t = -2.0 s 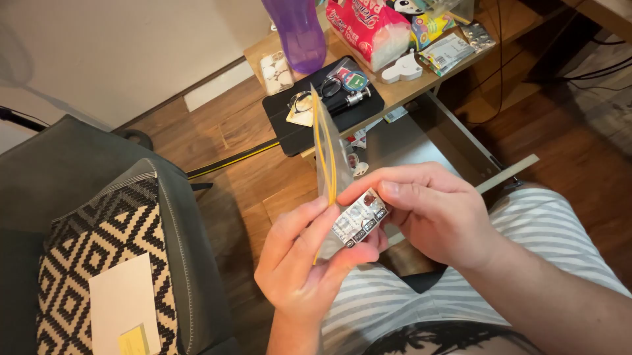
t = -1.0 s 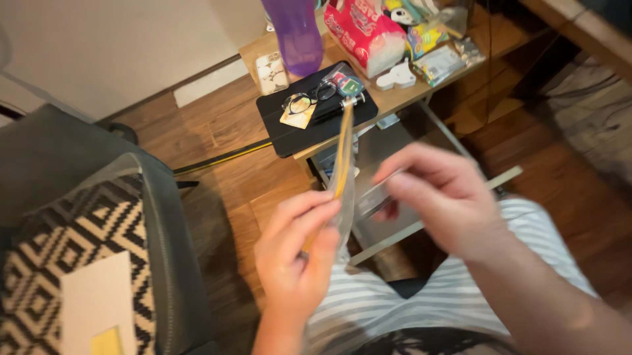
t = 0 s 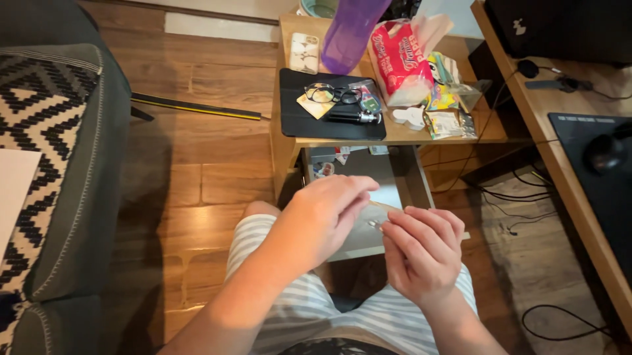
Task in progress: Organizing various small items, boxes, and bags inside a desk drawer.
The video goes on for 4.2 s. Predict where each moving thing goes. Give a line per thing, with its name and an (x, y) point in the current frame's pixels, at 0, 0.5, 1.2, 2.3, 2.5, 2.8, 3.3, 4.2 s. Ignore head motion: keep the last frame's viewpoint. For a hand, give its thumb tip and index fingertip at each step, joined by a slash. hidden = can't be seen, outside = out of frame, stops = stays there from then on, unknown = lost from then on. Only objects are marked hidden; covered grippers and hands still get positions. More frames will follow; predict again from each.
clear zip bag with yellow seal: (369, 219) (367, 223) (366, 229) (356, 231) (358, 231) (356, 231) (362, 210) (342, 208)
silver printed pill strip: (376, 224) (373, 227) (391, 210) (372, 233) (377, 212) hidden hidden hidden
left hand: (366, 203)/(371, 187) (361, 207)/(368, 193) (342, 216)/(369, 208) (336, 213)/(361, 210) (339, 213)/(352, 212) (333, 216)/(357, 211) (332, 197)/(341, 195) (315, 195)/(325, 189)
right hand: (385, 229)/(386, 223) (386, 230)/(387, 224) (403, 204)/(394, 203) (379, 225)/(375, 228) (389, 207)/(386, 210) (373, 216)/(368, 203) (419, 165)/(409, 165) (392, 181)/(390, 181)

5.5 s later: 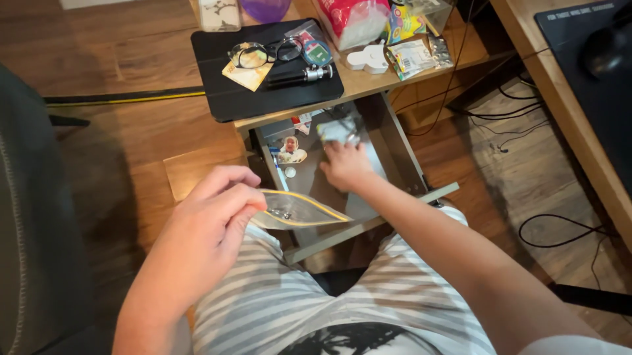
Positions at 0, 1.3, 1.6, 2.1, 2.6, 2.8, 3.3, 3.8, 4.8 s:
clear zip bag with yellow seal: (294, 212) (368, 193) (381, 172) (371, 199) (382, 211) (381, 221) (381, 165) (360, 178) (404, 173)
blue pill strip: hidden (359, 190) (361, 208) (367, 206) (382, 210) (380, 207) (361, 196) (353, 205) (358, 222)
left hand: (251, 210)/(257, 205) (336, 216)/(336, 192) (366, 230)/(359, 205) (339, 201)/(336, 200) (365, 223)/(359, 208) (367, 223)/(364, 208) (347, 202)/(344, 196) (330, 211)/(336, 207) (349, 205)/(344, 206)
right hand: (324, 167)/(330, 150) (373, 190)/(388, 193) (368, 200)/(371, 167) (374, 226)/(375, 189) (402, 216)/(386, 182) (396, 222)/(387, 183) (342, 232)/(381, 199) (330, 235)/(377, 205) (377, 221)/(370, 194)

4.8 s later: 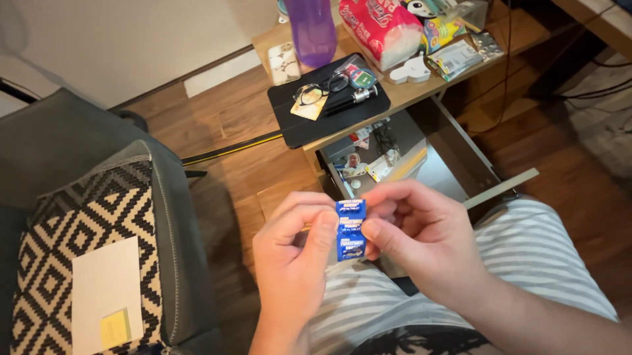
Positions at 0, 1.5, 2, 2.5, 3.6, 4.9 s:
clear zip bag with yellow seal: (385, 182) (384, 184) (371, 184) (339, 213) (319, 243) (263, 200)
blue pill strip: (351, 230) (348, 233) (367, 219) (357, 228) (344, 236) hidden
left hand: (334, 214)/(336, 216) (333, 222)/(335, 222) (337, 220)/(335, 216) (312, 223)/(305, 204) (299, 259)/(313, 257) (223, 198)/(216, 195)
right hand: (370, 228)/(365, 205) (367, 230)/(361, 207) (373, 225)/(366, 208) (366, 229)/(336, 196) (339, 236)/(329, 224) (394, 154)/(407, 156)

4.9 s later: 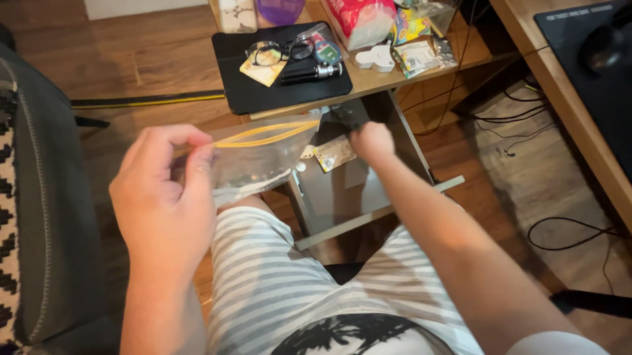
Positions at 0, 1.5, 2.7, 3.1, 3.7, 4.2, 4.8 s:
clear zip bag with yellow seal: (259, 156) (245, 157) (244, 149) (254, 138) (252, 141) (257, 147) (249, 144)
small yellow and white packet: (334, 153) (348, 168) (419, 59) (426, 42) stops
blue and white razor: (297, 182) (297, 182) (297, 182) (297, 182) (316, 148) (359, 179) (379, 184)
thin-framed eyeglasses: (348, 118) (383, 136) stops
left hand: (208, 147)/(200, 141) (192, 142)/(186, 143) (182, 139)/(176, 134) (193, 131)/(185, 125) (193, 133)/(183, 129) (205, 138)/(201, 133) (193, 132)/(188, 128)
right hand: (352, 135)/(363, 139) (350, 166)/(354, 163) (434, 73)/(433, 64) (303, 178)/(310, 176) (315, 172)/(320, 173) (363, 207)/(354, 211) (395, 205)/(384, 211)

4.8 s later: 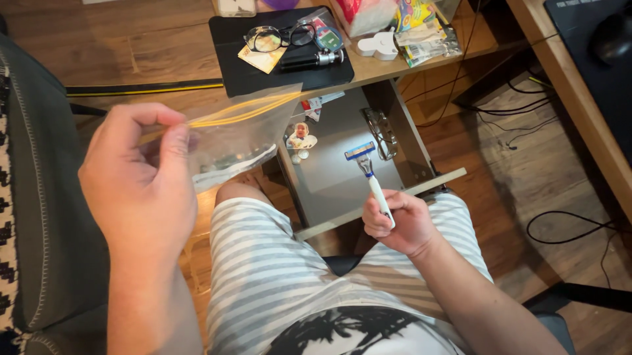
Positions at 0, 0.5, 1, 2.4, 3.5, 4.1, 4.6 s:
clear zip bag with yellow seal: (239, 136) (230, 132) (243, 134) (211, 131) (216, 129) (211, 135) (203, 135)
blue and white razor: (372, 181) (384, 158) (375, 143) (370, 160) stops
thin-framed eyeglasses: (380, 133) (380, 133) (380, 133) (381, 135) (391, 142) (382, 170) (382, 170)
left hand: (179, 122)/(174, 118) (164, 118)/(156, 114) (180, 110)/(171, 109) (143, 116)/(137, 112) (150, 109)/(141, 105) (149, 122)/(145, 117) (143, 119)/(134, 116)
right hand: (389, 201)/(378, 207) (393, 171)/(378, 180) (362, 163)/(365, 161) (393, 144)/(400, 145) (381, 161)/(388, 158) (293, 43)/(288, 22) (290, 57)/(291, 52)

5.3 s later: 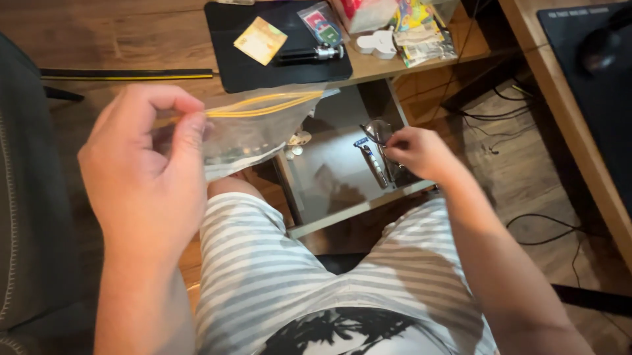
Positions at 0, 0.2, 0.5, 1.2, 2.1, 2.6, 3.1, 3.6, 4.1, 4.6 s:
clear zip bag with yellow seal: (255, 128) (277, 131) (293, 121) (279, 115) (294, 107) (253, 111) (341, 127) (369, 183) stops
black round-framed eyeglasses: (380, 141) (363, 113) (359, 94) (368, 91) (383, 97) stops
gray Ray-Ban box: hidden hidden hidden hidden (312, 97) (319, 116) (416, 130) (398, 146) (346, 137) (364, 158)
left hand: (195, 112)/(189, 105) (195, 107)/(190, 103) (168, 109)/(163, 99) (165, 108)/(156, 104) (170, 102)/(161, 96) (160, 101)/(151, 96) (267, 121)/(263, 120) (302, 145)/(294, 141) (323, 149)/(322, 115) (351, 173)/(348, 134)
right hand: (387, 154)/(390, 147) (367, 125)/(369, 126) (362, 110)/(364, 108) (370, 106)/(368, 99) (294, 94)/(296, 104) (335, 113)/(337, 119) (441, 139)/(431, 142) (426, 154)/(410, 154) (385, 150)/(364, 165) (372, 168)/(363, 124)

